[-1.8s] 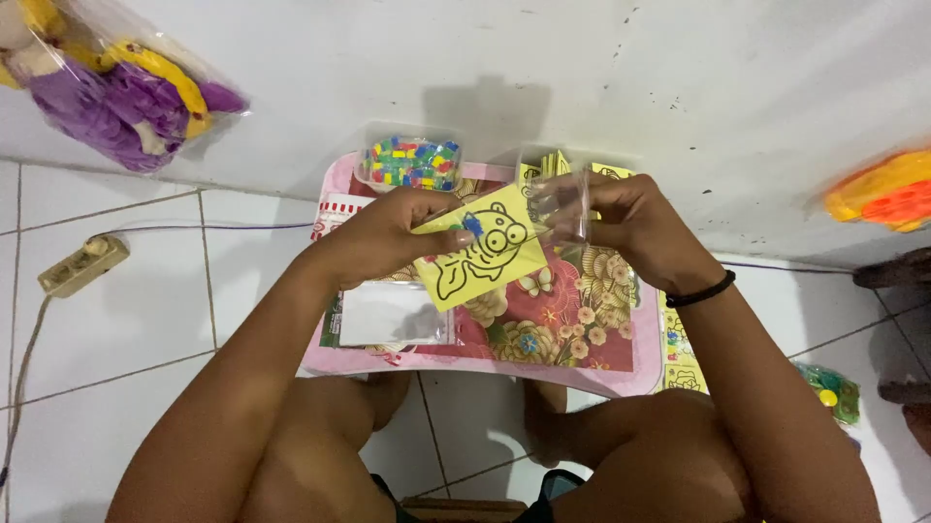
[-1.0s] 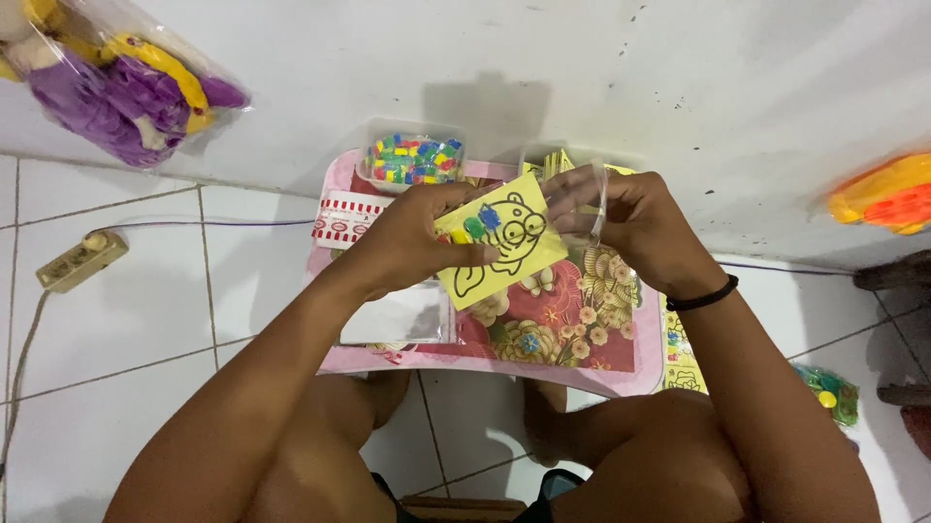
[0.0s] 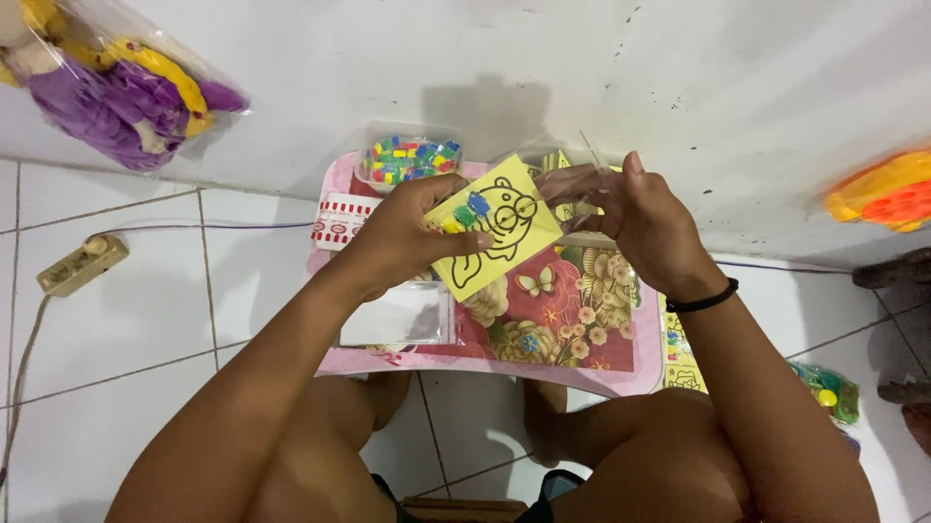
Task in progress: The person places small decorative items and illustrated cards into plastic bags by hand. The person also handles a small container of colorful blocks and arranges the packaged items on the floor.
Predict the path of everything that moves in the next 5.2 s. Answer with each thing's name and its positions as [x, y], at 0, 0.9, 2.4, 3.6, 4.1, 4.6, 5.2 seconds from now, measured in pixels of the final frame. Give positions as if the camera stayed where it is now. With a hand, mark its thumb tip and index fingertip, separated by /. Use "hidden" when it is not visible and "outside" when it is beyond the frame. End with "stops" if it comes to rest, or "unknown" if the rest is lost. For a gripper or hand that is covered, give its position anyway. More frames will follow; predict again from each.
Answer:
bagged yellow fish card with colorful pieces: [492, 228] [495, 235] [485, 225] [512, 248] [513, 250] [502, 251] [498, 228]
left hand: [482, 243]/[483, 203] [489, 250]/[490, 210] [474, 244]/[477, 204] [476, 204]/[483, 194] [474, 196]/[480, 202] [455, 178]/[466, 199] [455, 173]/[472, 188]
right hand: [640, 150]/[547, 191] [613, 167]/[536, 215] [636, 137]/[572, 164] [554, 208]/[552, 218] [553, 210]/[552, 222] [560, 196]/[547, 222] [539, 214]/[548, 151]

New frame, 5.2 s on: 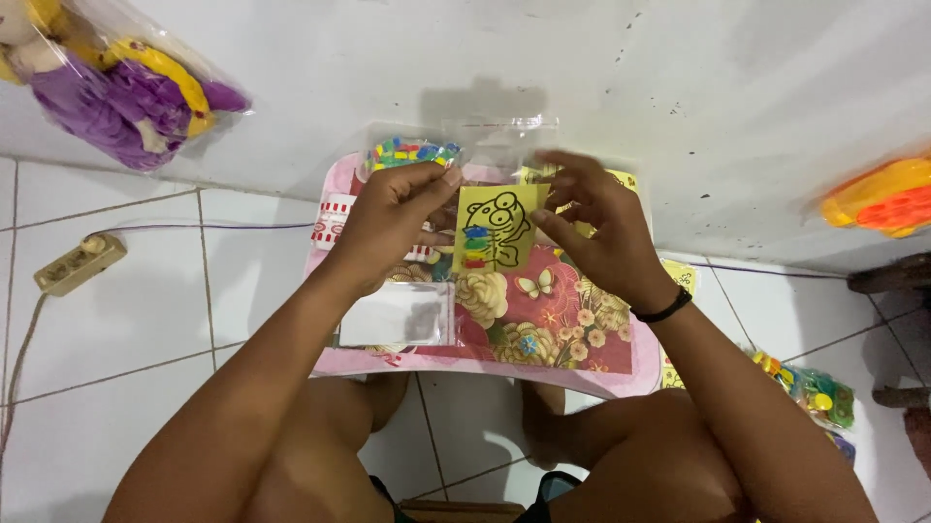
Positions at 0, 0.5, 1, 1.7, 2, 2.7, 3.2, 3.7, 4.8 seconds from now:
bagged yellow fish card with colorful pieces: [496, 228] [496, 222] [504, 246] [501, 238] [505, 231] [506, 220] [516, 222] [519, 230] [729, 245]
left hand: [454, 173]/[470, 188] [452, 180]/[465, 183] [470, 216]/[472, 164] [463, 207]/[459, 172] [457, 212]/[457, 167] [454, 193]/[457, 183] [458, 207]/[462, 198] [466, 213]/[469, 206] [619, 270]/[633, 257]
right hand: [537, 215]/[546, 152] [543, 201]/[545, 190] [547, 203]/[547, 194] [536, 217]/[539, 224] [540, 206]/[540, 220] [544, 206]/[542, 215] [555, 203]/[557, 213] [558, 214]/[556, 222] [762, 233]/[755, 245]

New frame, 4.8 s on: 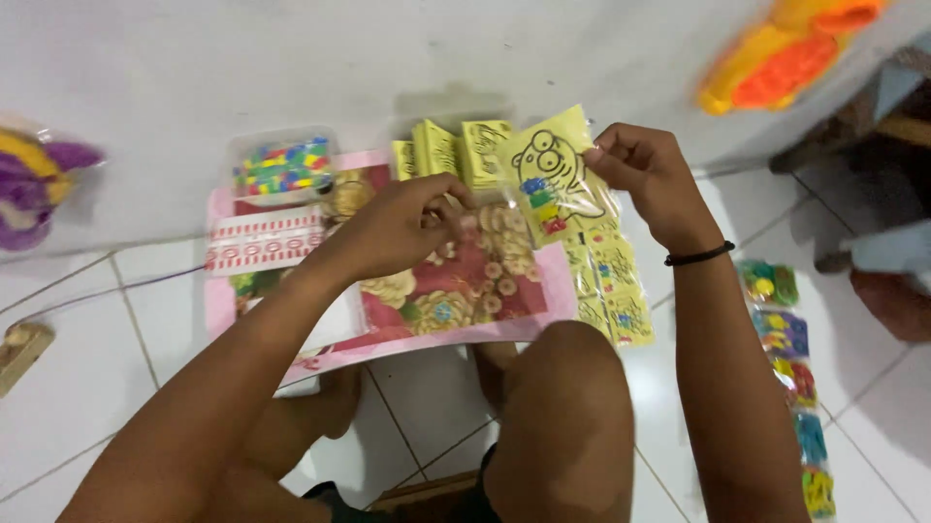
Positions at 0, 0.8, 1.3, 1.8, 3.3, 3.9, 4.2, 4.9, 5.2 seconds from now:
bagged yellow fish card with colorful pieces: [554, 174] [631, 282] [623, 313] [622, 311] hidden hidden hidden hidden hidden
clear plastic bag: [329, 317] [329, 317] [329, 317] [329, 317] [329, 317] [315, 337] [320, 335] [307, 311] [313, 307]
left hand: [450, 230]/[466, 212] [576, 239]/[582, 239] [569, 236]/[577, 237] [555, 236]/[563, 234] [313, 301]/[322, 297] [316, 304]/[322, 297] [316, 306]/[322, 301] [310, 303]/[318, 299] [311, 296]/[316, 289]
right hand: [590, 154]/[590, 166] [651, 270]/[653, 283] [642, 306]/[645, 310] [638, 276]/[644, 277] [409, 303]/[382, 304] [365, 298]/[368, 294] [374, 298]/[376, 295] [328, 289]/[336, 283] [331, 284]/[315, 272]

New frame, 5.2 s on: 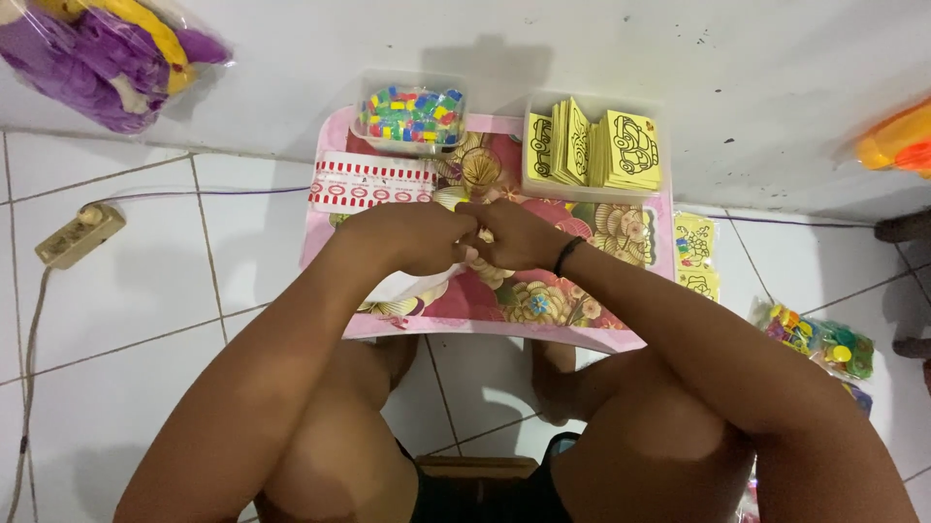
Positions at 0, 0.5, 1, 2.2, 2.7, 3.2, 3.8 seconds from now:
clear plastic bag: [436, 259] [471, 239] [494, 186] [522, 181] [541, 144] [543, 187] [544, 168]
left hand: [466, 253]/[459, 245] [459, 277]/[455, 273] [484, 219]/[477, 182] [494, 197]/[493, 186] [509, 191]/[505, 180] [499, 201]/[494, 190] [490, 202]/[480, 195]
right hand: [467, 242]/[453, 225] [484, 200]/[490, 218] [524, 148]/[534, 151] [555, 148]/[562, 151] [594, 127]/[568, 156] [599, 161]/[600, 160] [608, 158]/[600, 143]

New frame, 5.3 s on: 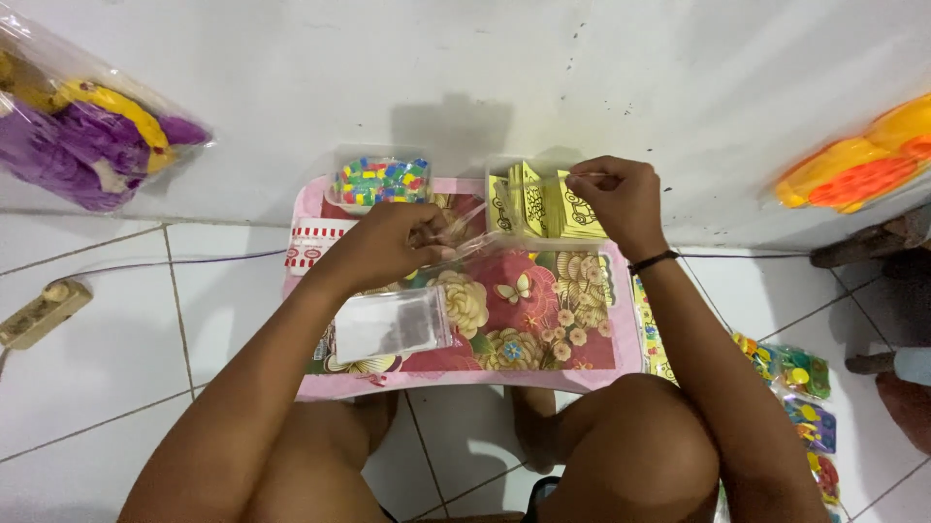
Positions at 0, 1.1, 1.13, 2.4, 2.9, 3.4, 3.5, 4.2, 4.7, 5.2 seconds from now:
clear plastic bag: [477, 225] [449, 229] [449, 229] [460, 240] [462, 251] [458, 249] [458, 250] [486, 241] [471, 240] [451, 255]
yellow fish picture card: [570, 176] [544, 152] [544, 155] [531, 192] [538, 183] [537, 209] [532, 214] [489, 238] [464, 247] [445, 260]
left hand: [441, 256]/[441, 245] [439, 244]/[435, 229] [438, 245]/[434, 229] [443, 256]/[448, 247] [447, 258]/[459, 249] [445, 248]/[453, 248] [445, 250]/[454, 249] [460, 263]/[472, 249] [455, 243]/[464, 224] [448, 254]/[454, 217]
right hand: [576, 188]/[574, 173] [581, 182]/[595, 135] [580, 184]/[594, 137] [567, 205]/[576, 180] [576, 198]/[587, 176] [579, 210]/[583, 186] [570, 217]/[575, 192] [536, 227]/[544, 198] [547, 201]/[493, 206] [498, 236]/[493, 226]

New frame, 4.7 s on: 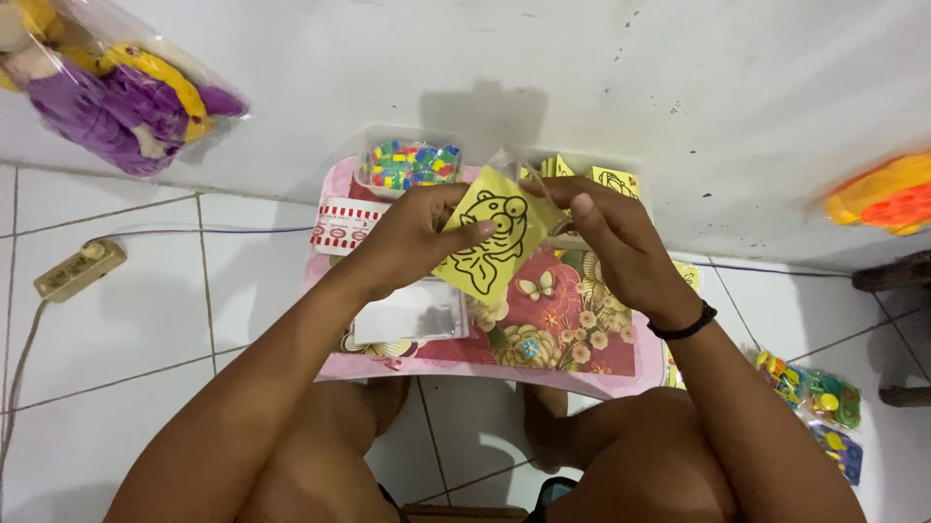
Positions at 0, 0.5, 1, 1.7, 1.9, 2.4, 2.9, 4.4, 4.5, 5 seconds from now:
clear plastic bag: [499, 228] [478, 242] [492, 244] [491, 258] [490, 257] [479, 247] [469, 242] [408, 202] [410, 202] [430, 218]
yellow fish picture card: [492, 234] [471, 246] [485, 248] [485, 262] [483, 261] [474, 253] [463, 247] [399, 212] [399, 212] [418, 228]
left hand: [482, 230]/[492, 211] [475, 240]/[483, 203] [481, 259]/[492, 201] [481, 270]/[498, 247] [480, 270]/[495, 245] [467, 261]/[483, 231] [450, 250]/[469, 211] [382, 219]/[393, 182] [381, 220]/[395, 186] [403, 237]/[414, 205]
right hand: [584, 192]/[525, 194] [528, 225]/[524, 215] [521, 240]/[530, 243] [526, 234]/[521, 234] [523, 238]/[521, 236] [509, 230]/[508, 240] [505, 224]/[502, 228] [471, 222]/[489, 204] [480, 211]/[492, 199] [519, 142]/[526, 123]

